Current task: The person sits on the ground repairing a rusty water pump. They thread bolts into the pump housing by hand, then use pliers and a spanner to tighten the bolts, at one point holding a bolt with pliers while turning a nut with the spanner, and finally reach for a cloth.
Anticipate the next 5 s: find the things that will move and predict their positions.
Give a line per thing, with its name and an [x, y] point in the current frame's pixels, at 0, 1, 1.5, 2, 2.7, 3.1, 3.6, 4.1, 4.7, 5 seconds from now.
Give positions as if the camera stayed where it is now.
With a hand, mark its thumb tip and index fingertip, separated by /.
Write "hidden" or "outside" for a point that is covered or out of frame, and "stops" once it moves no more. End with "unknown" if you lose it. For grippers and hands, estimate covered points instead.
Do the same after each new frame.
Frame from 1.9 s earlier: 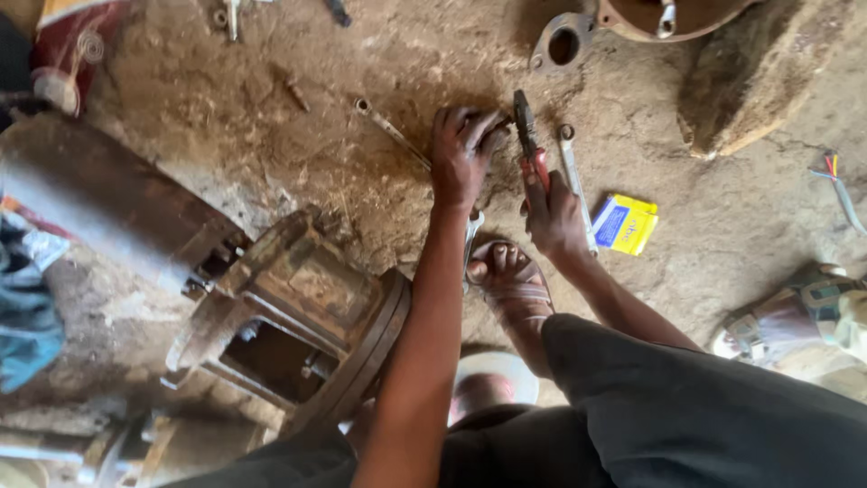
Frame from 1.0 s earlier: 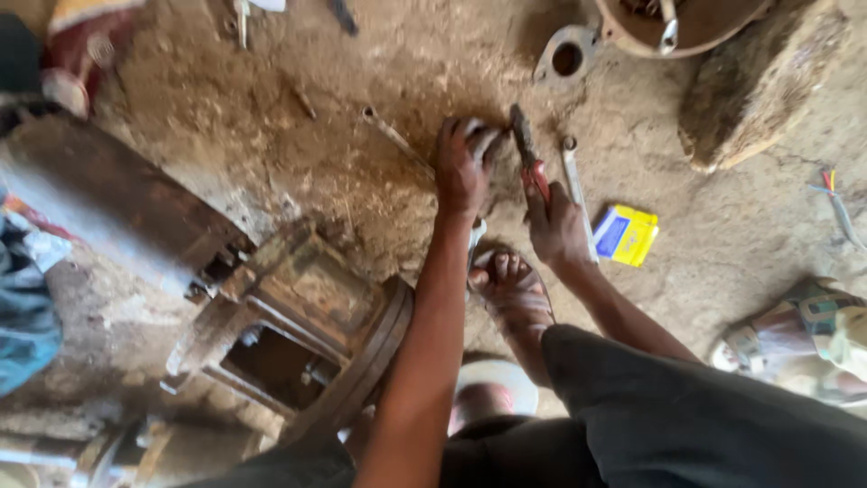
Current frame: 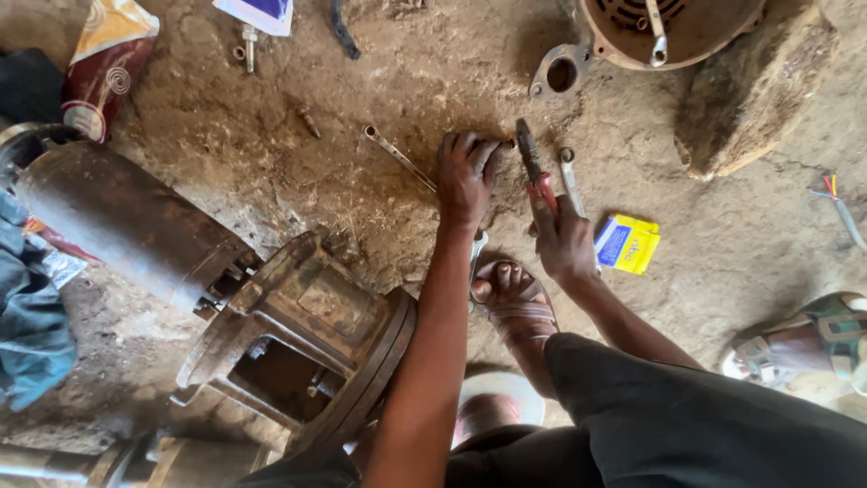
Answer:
red-handled pliers: [536, 178] [570, 201] [616, 192] outside outside outside outside outside outside outside
threaded bolt with nut: [504, 144] [511, 161] [467, 145] [612, 456] outside outside outside outside outside outside
left hand: [500, 148]/[500, 137] [528, 162]/[515, 140] [482, 158]/[476, 135] [632, 465]/[591, 457] outside outside outside outside outside outside
right hand: [545, 207]/[543, 222] [564, 215]/[570, 225] [623, 225]/[617, 221] outside outside outside outside outside outside outside

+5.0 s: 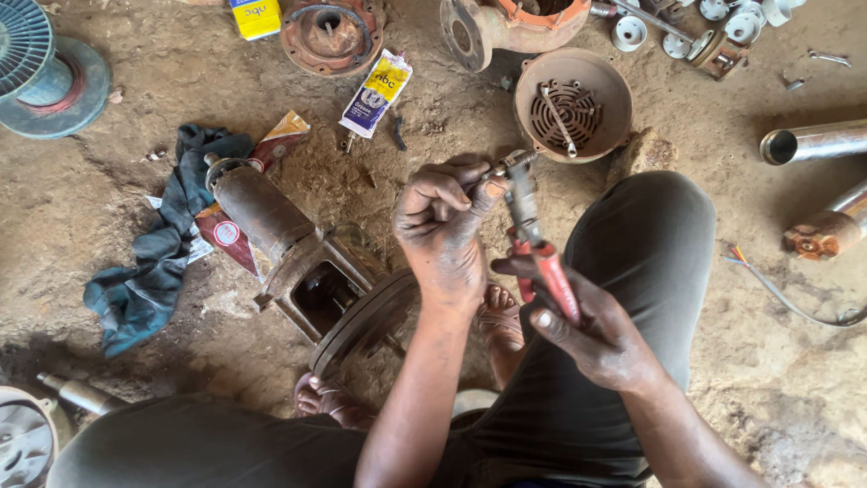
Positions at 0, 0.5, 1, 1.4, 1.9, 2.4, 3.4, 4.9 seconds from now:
red-handled pliers: [532, 241] [531, 239] [536, 234] [539, 232] [564, 221] [424, 260] [433, 336] [313, 339]
threaded bolt with nut: [503, 167] [490, 169] [500, 166] [502, 169] hidden hidden [431, 286] [228, 318]
left hand: [496, 193]/[465, 205] [474, 192]/[441, 201] [493, 187]/[462, 197] [498, 188]/[467, 192] [590, 239]/[607, 227] [417, 278]/[415, 263] [451, 341]/[449, 333] [402, 323]/[366, 326]
right hand: [536, 318]/[519, 265] [551, 315]/[526, 261] [546, 308]/[532, 259] [550, 302]/[538, 257] [619, 249]/[585, 210] [476, 217]/[502, 176] [450, 289]/[441, 278] [480, 272]/[490, 271]

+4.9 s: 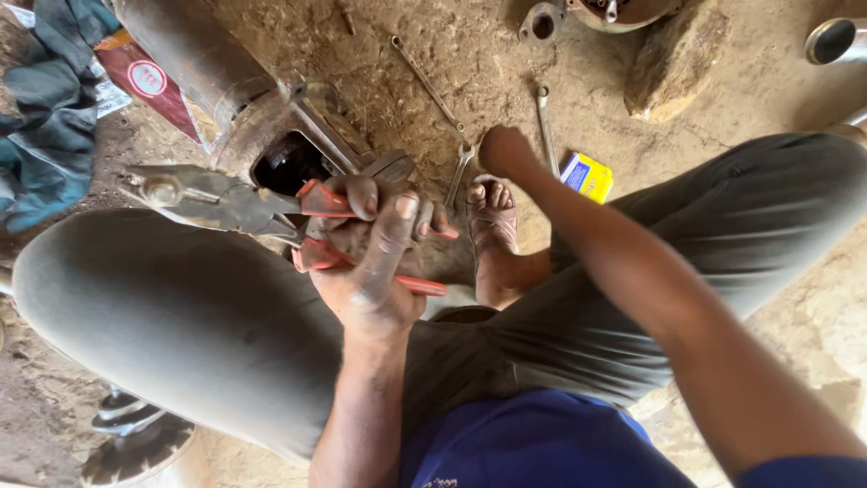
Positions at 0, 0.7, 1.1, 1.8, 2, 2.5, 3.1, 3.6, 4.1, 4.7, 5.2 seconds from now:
red-handled pliers: [291, 228] [382, 202] [404, 193] [528, 245] [538, 253] [554, 268] [555, 264] [565, 276] [571, 281] [571, 286] [572, 290]
threaded bolt with nut: [160, 191] [311, 172] [348, 154] [517, 179] [537, 191] [564, 198] [572, 192] [592, 206] [600, 212] [600, 219] [603, 222]
open-ended steel spanner: [457, 178] [527, 2] outside [661, 59] [652, 73] [619, 86] [606, 92] [586, 119] [596, 125] [610, 135] [621, 135]
left hand: [411, 213]/[365, 214] [466, 205]/[431, 204] [483, 199]/[450, 203] [588, 291]/[557, 276] [595, 306]/[566, 289] [605, 325]/[575, 307] [606, 323]/[578, 303] [607, 341]/[584, 313] [611, 347]/[579, 324] [610, 355]/[584, 329] [608, 356]/[584, 330]
right hand: [475, 155]/[485, 155] [425, 107]/[444, 92] outside [657, 94]/[616, 78] [660, 95]/[622, 65] [638, 120]/[608, 81] [628, 134]/[577, 101] [660, 120]/[623, 75] [652, 136]/[616, 96] [622, 188]/[576, 136] [658, 167]/[634, 121]

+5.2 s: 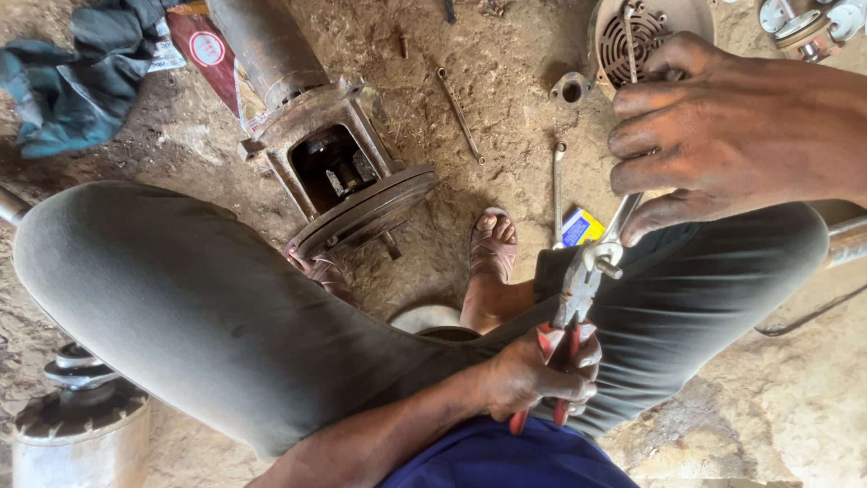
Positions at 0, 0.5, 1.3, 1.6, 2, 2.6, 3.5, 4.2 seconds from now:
red-handled pliers: [566, 325] [564, 361] [567, 365] [568, 369] [570, 384] [577, 389] stops
threaded bolt with nut: [606, 267] [616, 315] [620, 318] [624, 322] [630, 341] [644, 345] stops
open-ended steel spanner: [635, 192] [657, 240] [661, 237] [663, 243] [677, 262] [693, 263] [684, 258] [696, 259]
left hand: [590, 394]/[571, 365] [588, 431]/[570, 411] [591, 432]/[573, 417] [590, 436]/[575, 417] [596, 445]/[588, 419] [596, 438]/[596, 415] stops
right hand: [663, 227]/[647, 184] [717, 240]/[643, 237] [690, 268]/[648, 251] [678, 271]/[653, 248] [667, 295]/[680, 243] [698, 303]/[699, 255] [693, 293]/[697, 240] [671, 306]/[678, 257]

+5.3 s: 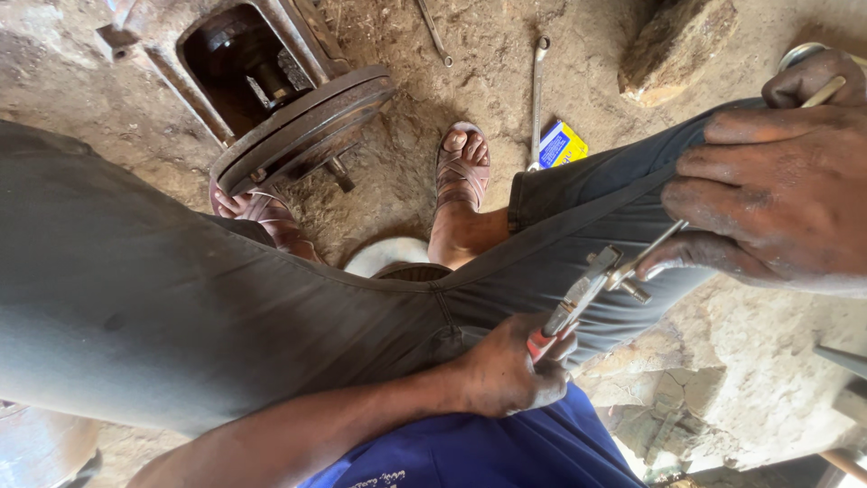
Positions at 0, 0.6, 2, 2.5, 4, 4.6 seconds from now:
red-handled pliers: [550, 331] [552, 342] [552, 354] [550, 344] [488, 251] [426, 248]
threaded bolt with nut: [622, 281] [632, 296] [635, 321] [629, 301] [595, 237] [551, 254]
open-ended steel spanner: [707, 201] [716, 218] [674, 267] [655, 256] [673, 306] [628, 316]
left hand: [562, 375]/[558, 359] [558, 380]/[552, 366] [563, 378]/[565, 366] [566, 375]/[553, 360] [555, 268]/[550, 257] [523, 270]/[511, 234]
right hand: [672, 262]/[700, 202] [691, 284]/[712, 225] [655, 307]/[671, 290] [656, 290]/[656, 270] [607, 261]/[626, 233] [552, 281]/[589, 256]

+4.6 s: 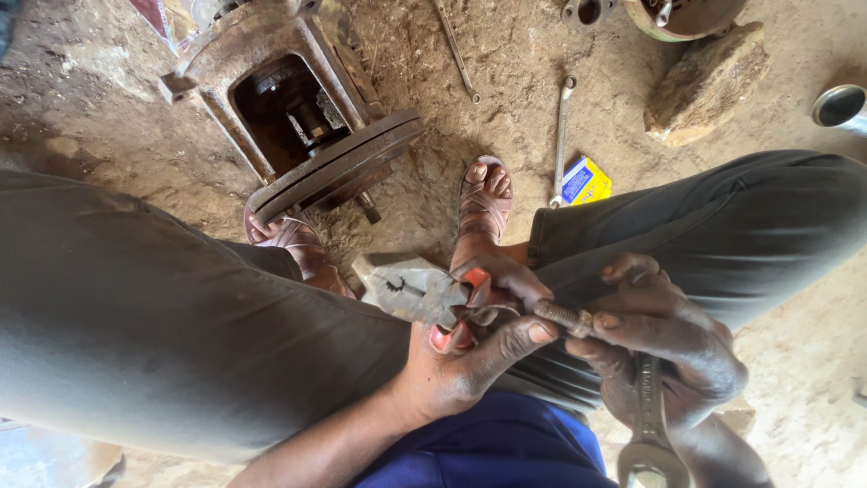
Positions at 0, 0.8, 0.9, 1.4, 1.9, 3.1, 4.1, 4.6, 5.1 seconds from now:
red-handled pliers: [450, 304] [485, 266] [500, 272] [526, 291] [529, 321] [457, 155] [436, 169] [447, 179] [454, 182]
threaded bolt with nut: [573, 320] [614, 267] [612, 243] [589, 221] [581, 264] [480, 103] [463, 134] [475, 145] [488, 147]
open-ended steel spanner: [649, 393] [682, 306] [679, 283] [621, 251] [614, 240] [761, 31] [526, 173] [501, 162] [509, 154]
left hand: [545, 333]/[534, 295] [526, 294]/[533, 243] [529, 309]/[533, 236] [545, 316]/[547, 251] [566, 336]/[565, 340] [475, 155]/[452, 163] [443, 161]/[421, 166] [458, 165]/[437, 165] [464, 175]/[443, 162]
right hand: [573, 348]/[611, 327] [598, 280]/[603, 254] [608, 280]/[618, 252] [579, 229]/[602, 213] [599, 269]/[595, 234] [750, 44]/[716, 108] [515, 174]/[525, 181] [484, 144]/[494, 170] [498, 157]/[508, 166]

